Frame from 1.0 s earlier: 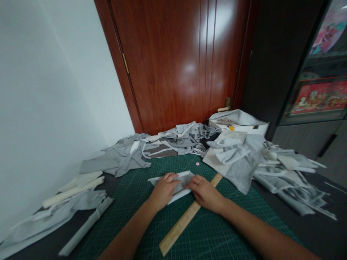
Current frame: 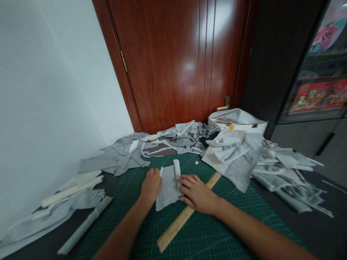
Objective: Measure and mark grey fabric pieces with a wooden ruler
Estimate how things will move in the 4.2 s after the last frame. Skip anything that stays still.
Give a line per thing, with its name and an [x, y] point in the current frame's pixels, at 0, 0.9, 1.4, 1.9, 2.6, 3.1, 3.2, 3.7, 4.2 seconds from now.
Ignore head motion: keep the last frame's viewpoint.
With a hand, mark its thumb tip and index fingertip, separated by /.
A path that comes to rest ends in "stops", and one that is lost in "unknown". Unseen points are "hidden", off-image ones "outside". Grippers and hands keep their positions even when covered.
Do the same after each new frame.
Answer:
grey fabric piece: [169, 186] [175, 187] [177, 185] [177, 185] [181, 187] [173, 184] [170, 183] [169, 182] [182, 190]
wooden ruler: [190, 209] [190, 209] [190, 209] [190, 209] [190, 209] [192, 213] [192, 214] [193, 210] [204, 175]
left hand: [158, 177]/[160, 175] [165, 184]/[166, 178] [158, 180]/[164, 172] [161, 180]/[162, 171] [187, 195]/[191, 183] [183, 192]/[184, 177] [179, 189]/[180, 176] [177, 188]/[179, 175] [184, 192]/[189, 181]
right hand: [181, 200]/[181, 195] [191, 186]/[182, 183] [198, 179]/[198, 179] [200, 180]/[200, 178] [193, 185]/[199, 190] [206, 192]/[201, 188] [211, 202]/[201, 191] [212, 202]/[202, 200] [206, 179]/[195, 169]

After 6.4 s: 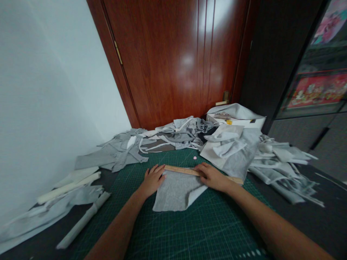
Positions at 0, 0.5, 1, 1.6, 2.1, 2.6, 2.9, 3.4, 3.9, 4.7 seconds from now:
grey fabric piece: [177, 189] [176, 190] [179, 189] [180, 189] [184, 188] [183, 188] [180, 189] [178, 190] [179, 191] [169, 191]
wooden ruler: [202, 173] [199, 176] [199, 175] [199, 175] [195, 173] [191, 173] stops
left hand: [164, 176]/[167, 168] [165, 180]/[166, 168] [180, 185]/[186, 175] [180, 184]/[181, 173] [180, 185]/[183, 174] [182, 186]/[184, 175] [180, 178]/[183, 176] [178, 177]/[180, 175] [180, 175]/[180, 172] [179, 177]/[182, 175]
right hand: [203, 178]/[194, 172] [201, 180]/[191, 175] [201, 180]/[191, 175] [210, 177]/[203, 172] [210, 173]/[202, 168] [205, 172]/[196, 168] [191, 181]/[187, 180] [190, 185]/[185, 182] [191, 187]/[194, 173] [202, 177]/[201, 172]

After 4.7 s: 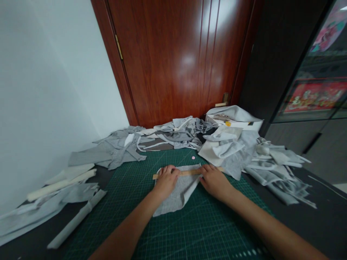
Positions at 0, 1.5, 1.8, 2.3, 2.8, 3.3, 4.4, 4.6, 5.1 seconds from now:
left hand: [177, 176]/[181, 174] [161, 180]/[162, 171] [159, 180]/[161, 171] [158, 178]/[159, 170] stops
right hand: [201, 177]/[200, 172] [182, 174]/[177, 173] [182, 175]/[177, 173] [182, 173]/[179, 173] [182, 173]/[180, 171] [182, 173]/[179, 171] [183, 173]/[180, 170] stops

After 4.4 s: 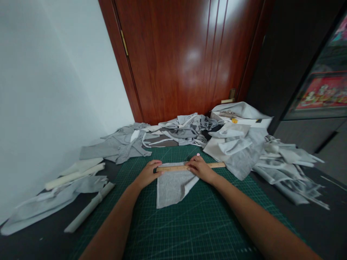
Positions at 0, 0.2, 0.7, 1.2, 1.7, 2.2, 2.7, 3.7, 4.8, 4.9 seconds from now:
left hand: [162, 172]/[164, 165] [162, 172]/[164, 165] [162, 172]/[164, 165] [162, 172]/[164, 165] [178, 177]/[184, 168] [186, 188]/[191, 176] [189, 188]/[191, 175] [196, 187]/[195, 175] stops
right hand: [188, 168]/[185, 166] [189, 168]/[186, 166] [190, 168]/[187, 166] [190, 168]/[187, 166] [190, 168]/[187, 167] [203, 169]/[197, 170] [204, 171]/[205, 172] [203, 172]/[197, 169] [201, 155]/[199, 153] [198, 154]/[198, 153]

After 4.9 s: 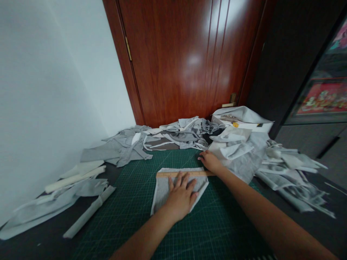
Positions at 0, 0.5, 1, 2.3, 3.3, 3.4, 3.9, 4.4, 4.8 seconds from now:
small pink tailor's chalk: [199, 158] [180, 161] [172, 166] [158, 172] [165, 171] [166, 171] [172, 171] [179, 171] [180, 170]
left hand: [198, 193]/[197, 181] [198, 193]/[197, 181] [192, 188]/[181, 174] [185, 190]/[172, 176] [185, 189]/[172, 175] [185, 189]/[172, 175] [185, 189]/[172, 175] [185, 188]/[176, 174] [187, 186]/[183, 174]
right hand: [200, 157]/[199, 156] [179, 161]/[179, 162] [171, 163]/[173, 163] [160, 170]/[158, 171] [167, 170]/[164, 171] [168, 170]/[165, 171] [174, 169]/[171, 171] [181, 169]/[178, 171] [181, 169]/[179, 171]

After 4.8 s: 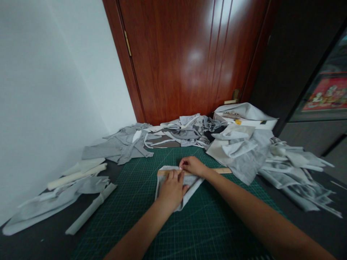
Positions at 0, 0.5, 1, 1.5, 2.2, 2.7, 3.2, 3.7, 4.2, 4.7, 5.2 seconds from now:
small pink tailor's chalk: [181, 168] [185, 168] [197, 167] [201, 167] [206, 160] [192, 156] stops
left hand: [188, 184]/[184, 172] [189, 184]/[186, 172] [190, 184]/[188, 173] [196, 185]/[195, 173] [197, 186]/[195, 174] [197, 186]/[195, 173] [196, 187]/[192, 173] [196, 187]/[192, 172] [195, 181]/[191, 168] stops
right hand: [182, 167]/[180, 169] [186, 167]/[184, 169] [198, 167]/[196, 170] [201, 167]/[200, 169] [208, 160]/[205, 161] [201, 170]/[196, 171] [197, 184]/[202, 188] [204, 188]/[202, 189] [204, 172]/[201, 173] [199, 162]/[197, 164] [198, 161]/[196, 162]

